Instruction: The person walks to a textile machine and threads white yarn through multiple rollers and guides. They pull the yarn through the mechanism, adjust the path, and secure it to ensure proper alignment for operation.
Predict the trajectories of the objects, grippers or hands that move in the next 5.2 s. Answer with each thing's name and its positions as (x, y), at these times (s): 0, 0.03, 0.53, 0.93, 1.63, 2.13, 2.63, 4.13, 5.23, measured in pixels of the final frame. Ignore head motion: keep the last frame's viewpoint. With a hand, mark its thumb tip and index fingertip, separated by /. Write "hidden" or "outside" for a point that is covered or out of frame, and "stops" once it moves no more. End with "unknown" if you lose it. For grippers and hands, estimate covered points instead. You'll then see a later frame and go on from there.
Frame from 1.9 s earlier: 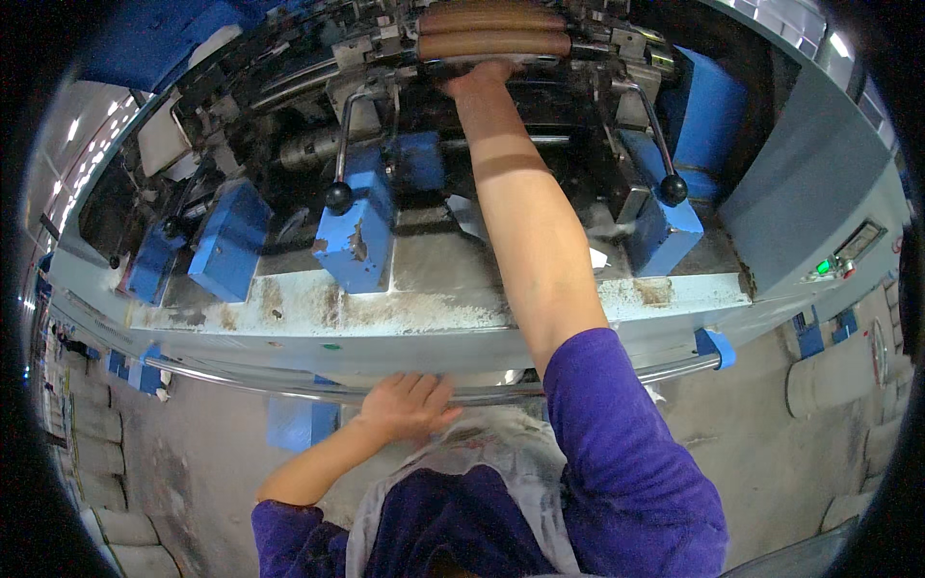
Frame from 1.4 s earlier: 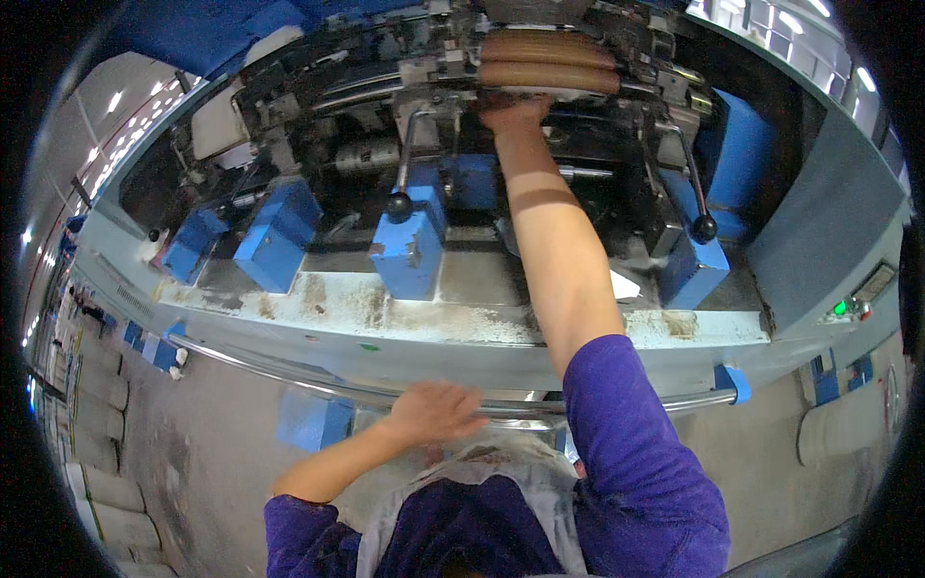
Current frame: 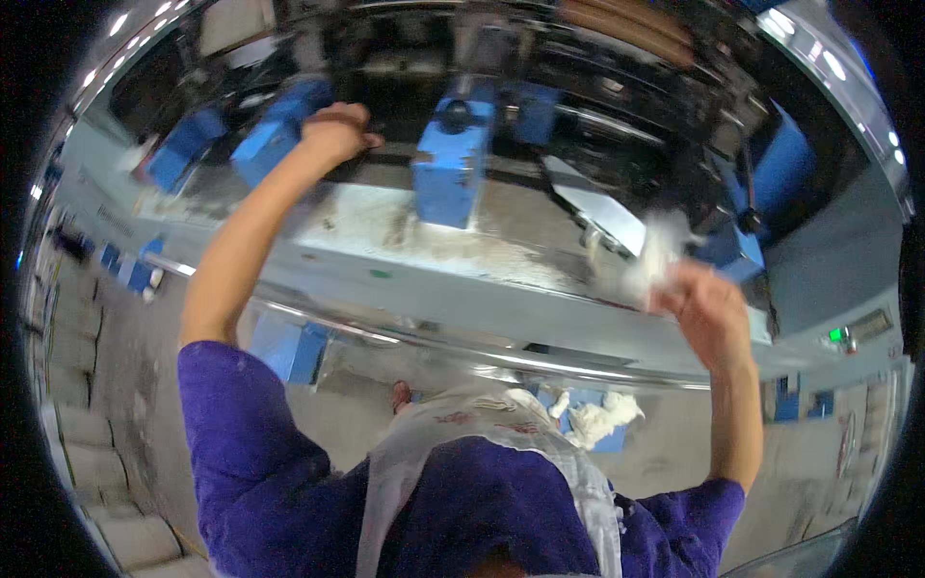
wispy white cotton tuft: (655, 257) (652, 309) hidden hidden hidden hidden hidden hidden hidden
small thin metal pick: hidden hidden hidden (536, 137) (590, 104) hidden hidden (602, 107) hidden
left hand: (379, 138)/(358, 129) (376, 139)/(354, 130) (359, 109)/(345, 103) (518, 116)/(518, 118) (587, 87)/(594, 91) (596, 56)/(594, 52) (647, 75)/(635, 69) (619, 76)/(613, 78) (573, 33)/(562, 58)
right hand: (702, 295)/(668, 271) (703, 333)/(673, 317) (634, 439)/(630, 430) (578, 169)/(527, 166) (596, 112)/(588, 125) (593, 68)/(589, 75) (640, 83)/(635, 86) (625, 112)/(613, 114) (560, 57)/(556, 47)

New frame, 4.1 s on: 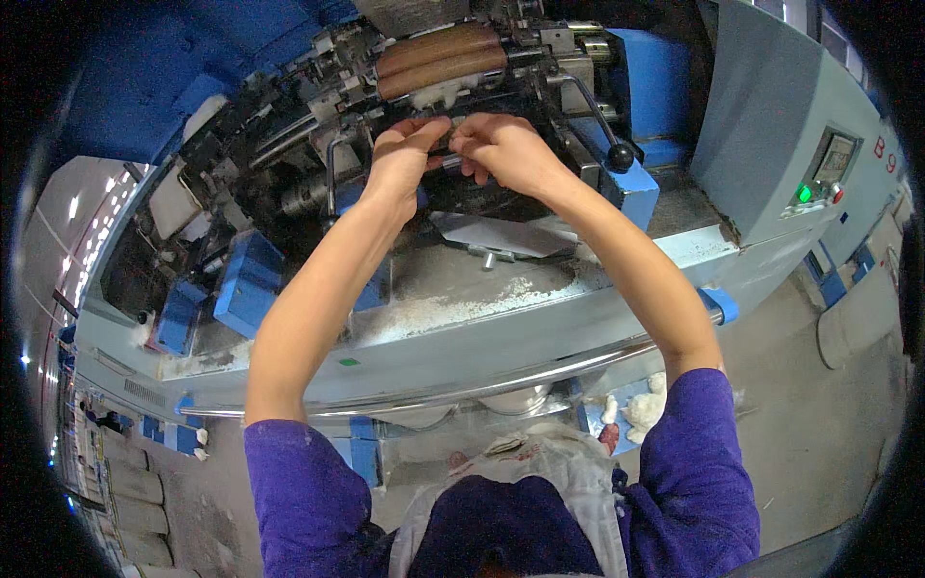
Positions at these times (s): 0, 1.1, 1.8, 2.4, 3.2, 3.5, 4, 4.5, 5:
small white cotton tuft: hidden hidden hidden (389, 106) (377, 127) (639, 129) hidden hidden hidden
left hand: (442, 119)/(444, 121) (409, 99)/(420, 121) (421, 103)/(428, 122) (397, 112)/(407, 120) (416, 154)/(423, 159) (449, 431)/(462, 397) (467, 410)/(465, 382) (474, 407)/(467, 380) (475, 407)/(466, 380)
right hand: (463, 144)/(459, 150) (410, 125)/(405, 117) (422, 129)/(421, 123) (398, 136)/(397, 130) (406, 147)/(393, 153) (679, 183)/(663, 165) (590, 124)/(572, 105) (463, 75)/(470, 68) (451, 67)/(455, 67)

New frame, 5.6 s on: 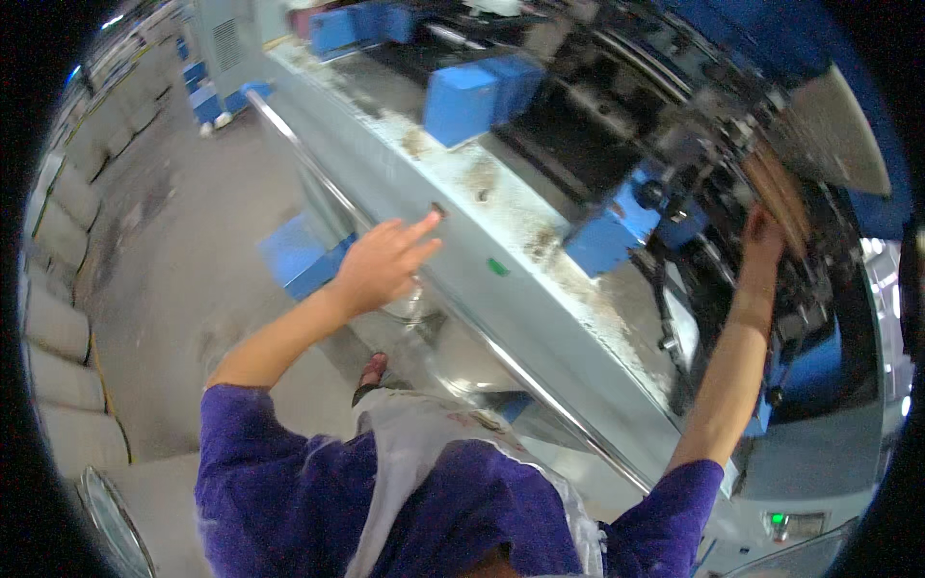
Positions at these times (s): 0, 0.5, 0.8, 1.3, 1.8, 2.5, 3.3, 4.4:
fluffy white cotton wad: hidden hidden hidden (764, 209) (764, 209) (764, 209) (745, 200) (612, 507)
left hand: (407, 283)/(431, 247) (380, 270)/(414, 246) (380, 268)/(412, 245) (381, 265)/(412, 245) (382, 264)/(412, 244) (434, 338)/(460, 328) (484, 363)/(488, 334) (487, 360)/(484, 342)
right hand: (767, 205)/(763, 199) (762, 199)/(761, 196) (761, 203)/(753, 200) (762, 209)/(755, 207) (769, 214)/(759, 211) (714, 307)/(704, 317) (752, 191)/(755, 187) (602, 532)/(609, 523)

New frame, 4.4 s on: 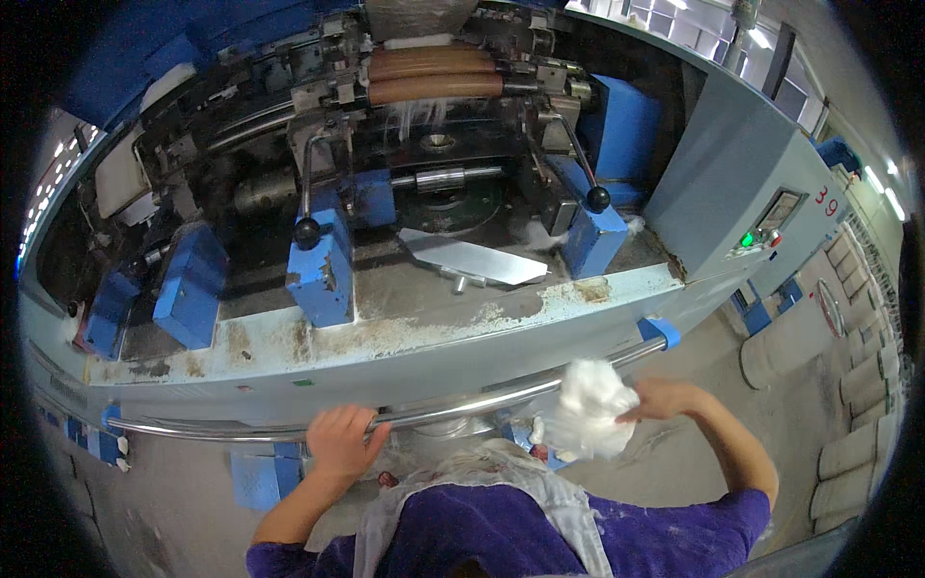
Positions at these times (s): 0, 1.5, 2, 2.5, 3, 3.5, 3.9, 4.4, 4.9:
brown roller with metal ends: (434, 68) (434, 68) (434, 68) (434, 68) (434, 68) (434, 68) (434, 68) (424, 57) (449, 171)
left hand: (385, 428)/(370, 420) outside outside (277, 18)/(278, 3) (325, 54)/(340, 44) outside (346, 95)/(354, 85) (379, 63)/(381, 47) (388, 184)/(391, 144)
right hand: (621, 422)/(622, 407) (499, 30)/(494, 16) (413, 37)/(391, 21) outside outside outside (462, 48)/(459, 40) (460, 56)/(462, 44) (495, 179)/(499, 160)

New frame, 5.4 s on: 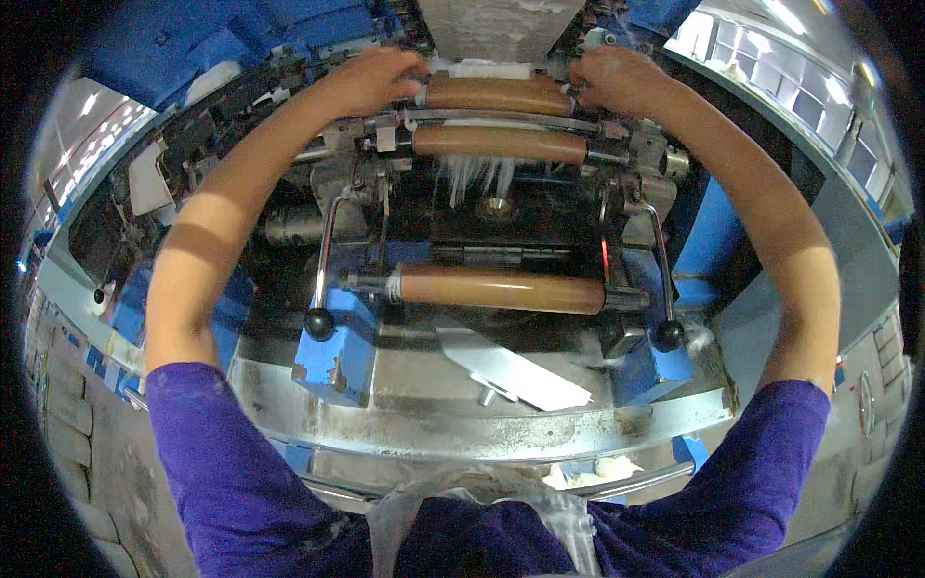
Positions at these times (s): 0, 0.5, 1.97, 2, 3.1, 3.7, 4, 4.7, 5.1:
brown roller with metal guide bar: (499, 97) (502, 43) (507, 245) stops
brown roller with metal ends: (482, 82) (482, 82) (482, 82) (482, 82) (498, 62) (490, 84) (493, 86) stops
long white cotton sliver: (488, 69) (488, 69) (502, 52) (507, 49) (422, 159) (505, 210) (506, 216) (505, 219) (425, 246)
left hand: (412, 97)/(417, 75) (379, 62)/(387, 40) (400, 79)/(401, 71) (407, 65)/(409, 63) (469, 108)/(470, 104) (496, 372)/(532, 280) (497, 383)/(532, 320) (479, 389)/(529, 335) (388, 413)/(432, 325)
right hand: (579, 111)/(579, 90) (611, 78)/(614, 55) (486, 26)/(478, 28) (496, 18)/(487, 23) (473, 76)/(478, 57) (469, 100)/(470, 82) (470, 104)/(475, 85) (423, 101)/(423, 82) (593, 144)/(581, 128)

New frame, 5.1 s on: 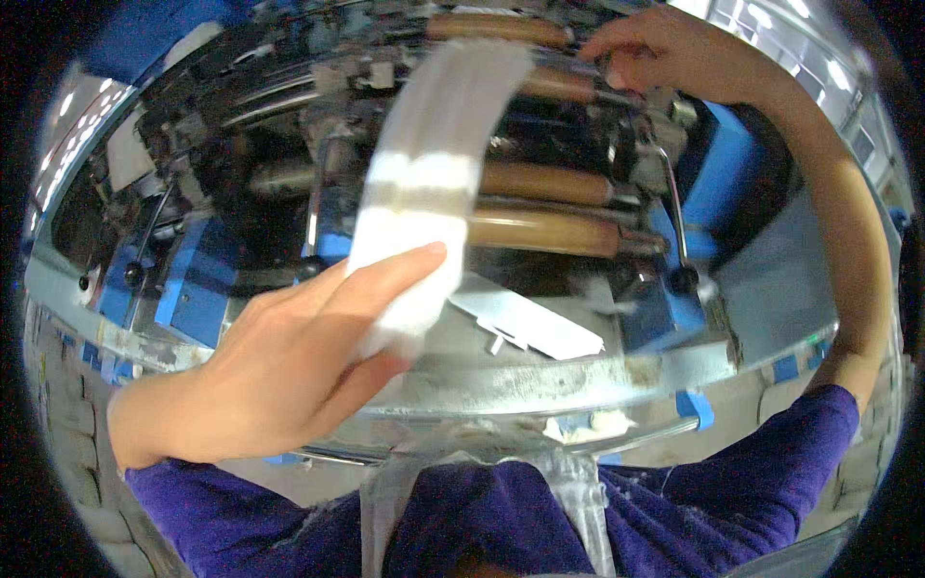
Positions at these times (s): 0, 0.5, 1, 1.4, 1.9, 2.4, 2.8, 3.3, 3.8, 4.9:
brown roller with metal guide bar: (532, 182) (532, 182) (532, 182) (532, 182) (532, 182) (512, 182) (511, 180) (629, 82) outside (466, 28)
long white cotton sliver: (428, 181) (456, 240) (433, 224) (310, 211) (316, 124) stops
left hand: (393, 366)/(443, 262) (339, 192)/(365, 161) (424, 300)/(452, 285) (200, 322)/(224, 293) (488, 141)/(491, 133) (368, 164)/(375, 161) (363, 175)/(373, 167) (396, 130)/(404, 97) (357, 11)/outside (405, 58)/(415, 31)
right hand: (605, 81)/(590, 68) (623, 181)/(618, 165) (619, 178)/(614, 160) (635, 187)/(627, 167) (630, 194)/(634, 175) (632, 194)/(633, 180) (625, 199)/(630, 184) (766, 115)/(757, 77) (597, 28)/(608, 17) (498, 68)/(463, 28)

